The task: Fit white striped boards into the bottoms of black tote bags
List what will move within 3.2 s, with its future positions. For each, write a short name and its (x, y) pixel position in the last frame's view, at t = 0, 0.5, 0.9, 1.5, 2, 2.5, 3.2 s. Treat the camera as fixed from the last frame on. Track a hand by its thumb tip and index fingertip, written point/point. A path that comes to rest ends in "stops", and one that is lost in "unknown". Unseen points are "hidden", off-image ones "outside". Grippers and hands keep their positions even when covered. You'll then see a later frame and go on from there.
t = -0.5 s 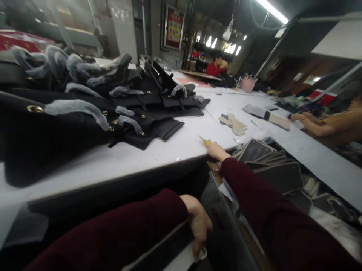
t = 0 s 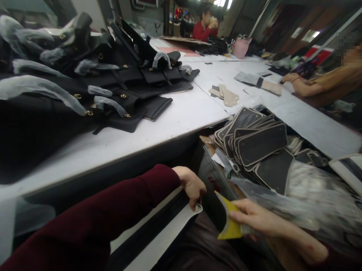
yellow forked plastic scraper: (233, 221) (209, 224) (207, 224) (201, 225) (195, 222) (190, 225) (208, 204)
black tote bag with white striped board: (156, 232) (157, 228) (162, 224) (164, 222) (166, 219) (154, 228) (148, 232)
left hand: (192, 211)/(198, 208) (200, 211)/(205, 201) (194, 207)/(204, 202) (196, 208)/(202, 201) (190, 203)/(208, 200) (192, 172)/(189, 173) (176, 175)/(178, 177)
right hand: (228, 213)/(230, 221) (206, 213)/(207, 223) (204, 212)/(205, 223) (199, 207)/(198, 222) (192, 203)/(192, 222) (189, 206)/(183, 231) (202, 200)/(194, 202)

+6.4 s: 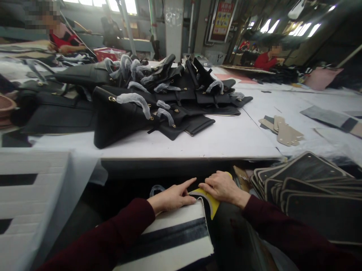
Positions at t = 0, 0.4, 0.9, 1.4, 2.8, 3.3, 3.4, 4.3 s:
yellow forked plastic scraper: (212, 197) (210, 198) (210, 200) (210, 203) (206, 220) (207, 221) (207, 220) (208, 195)
black tote bag with white striped board: (167, 237) (167, 237) (167, 239) (170, 237) (163, 239) (166, 240) (164, 239) (159, 238)
left hand: (196, 201)/(195, 180) (196, 200)/(201, 195) (196, 201)/(200, 200) (197, 201)/(197, 203) (197, 203)/(200, 203) (197, 202)/(201, 201) stops
right hand: (200, 185)/(209, 191) (196, 185)/(206, 190) (195, 186)/(206, 192) (197, 187)/(206, 194) (200, 199)/(207, 210) (200, 199)/(206, 212) (200, 199)/(206, 212) (198, 198)/(198, 197)

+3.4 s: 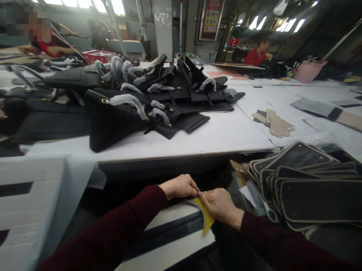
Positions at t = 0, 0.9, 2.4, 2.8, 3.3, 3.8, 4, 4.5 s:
yellow forked plastic scraper: (208, 213) (207, 189) (201, 184) (200, 183) (161, 198) (157, 204) (156, 203) (128, 206)
black tote bag with white striped board: (167, 235) (162, 234) (166, 234) (162, 230) (156, 236) (152, 237) (151, 237) (139, 237)
left hand: (196, 196)/(200, 195) (195, 194)/(200, 195) (86, 260)/(98, 234) (89, 259)/(97, 232) (90, 249)/(102, 228) (92, 247)/(103, 229) (94, 246)/(104, 228) (93, 242)/(104, 223)
right hand: (199, 194)/(206, 206) (197, 192)/(197, 192) (192, 190)/(192, 190) (192, 191)/(193, 191) (154, 201)/(159, 190) (148, 206)/(154, 196) (148, 207)/(154, 197) (116, 202)/(134, 211)

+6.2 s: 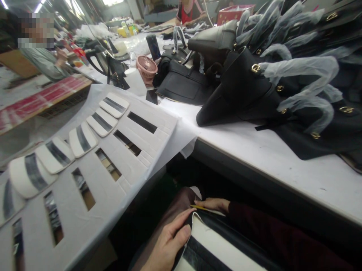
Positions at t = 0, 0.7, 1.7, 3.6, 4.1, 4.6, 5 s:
yellow forked plastic scraper: (199, 206) (198, 206) (231, 221) (200, 206) (200, 207) (199, 208) (201, 211)
black tote bag with white striped board: (223, 252) (214, 241) outside hidden hidden (214, 259) (213, 270)
left hand: (191, 227)/(196, 208) (192, 227)/(199, 211) (194, 236)/(192, 204) unknown
right hand: (195, 201)/(201, 210) (193, 203)/(201, 209) (220, 204)/(230, 217) (175, 200)/(193, 196) stops

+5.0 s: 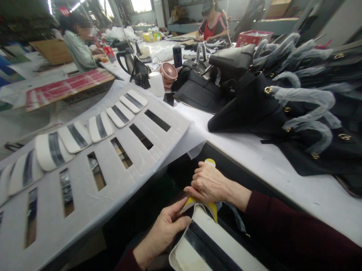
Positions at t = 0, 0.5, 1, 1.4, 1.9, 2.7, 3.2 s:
yellow forked plastic scraper: (206, 202) (207, 204) (210, 209) (212, 219) (213, 225) (212, 195) (204, 196)
black tote bag with white striped board: (214, 248) (214, 250) (217, 254) (225, 270) outside outside outside
left hand: (192, 218)/(193, 195) (195, 221)/(196, 201) (194, 221)/(198, 207) (196, 218)/(199, 201) (196, 204)/(206, 204) (198, 207)/(204, 198) (198, 207)/(201, 196)
right hand: (185, 189)/(200, 190) (186, 192)/(199, 193) (189, 193)/(203, 197) (193, 196)/(207, 205) (199, 199)/(211, 212) (198, 209)/(198, 190) (201, 206)/(198, 202)

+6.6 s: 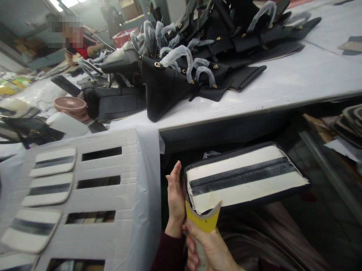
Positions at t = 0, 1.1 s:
yellow forked plastic scraper: (204, 224) (210, 218)
left hand: (172, 174)/(181, 162) (204, 171)/(198, 160)
right hand: (190, 219)/(184, 229) (197, 214)/(189, 221)

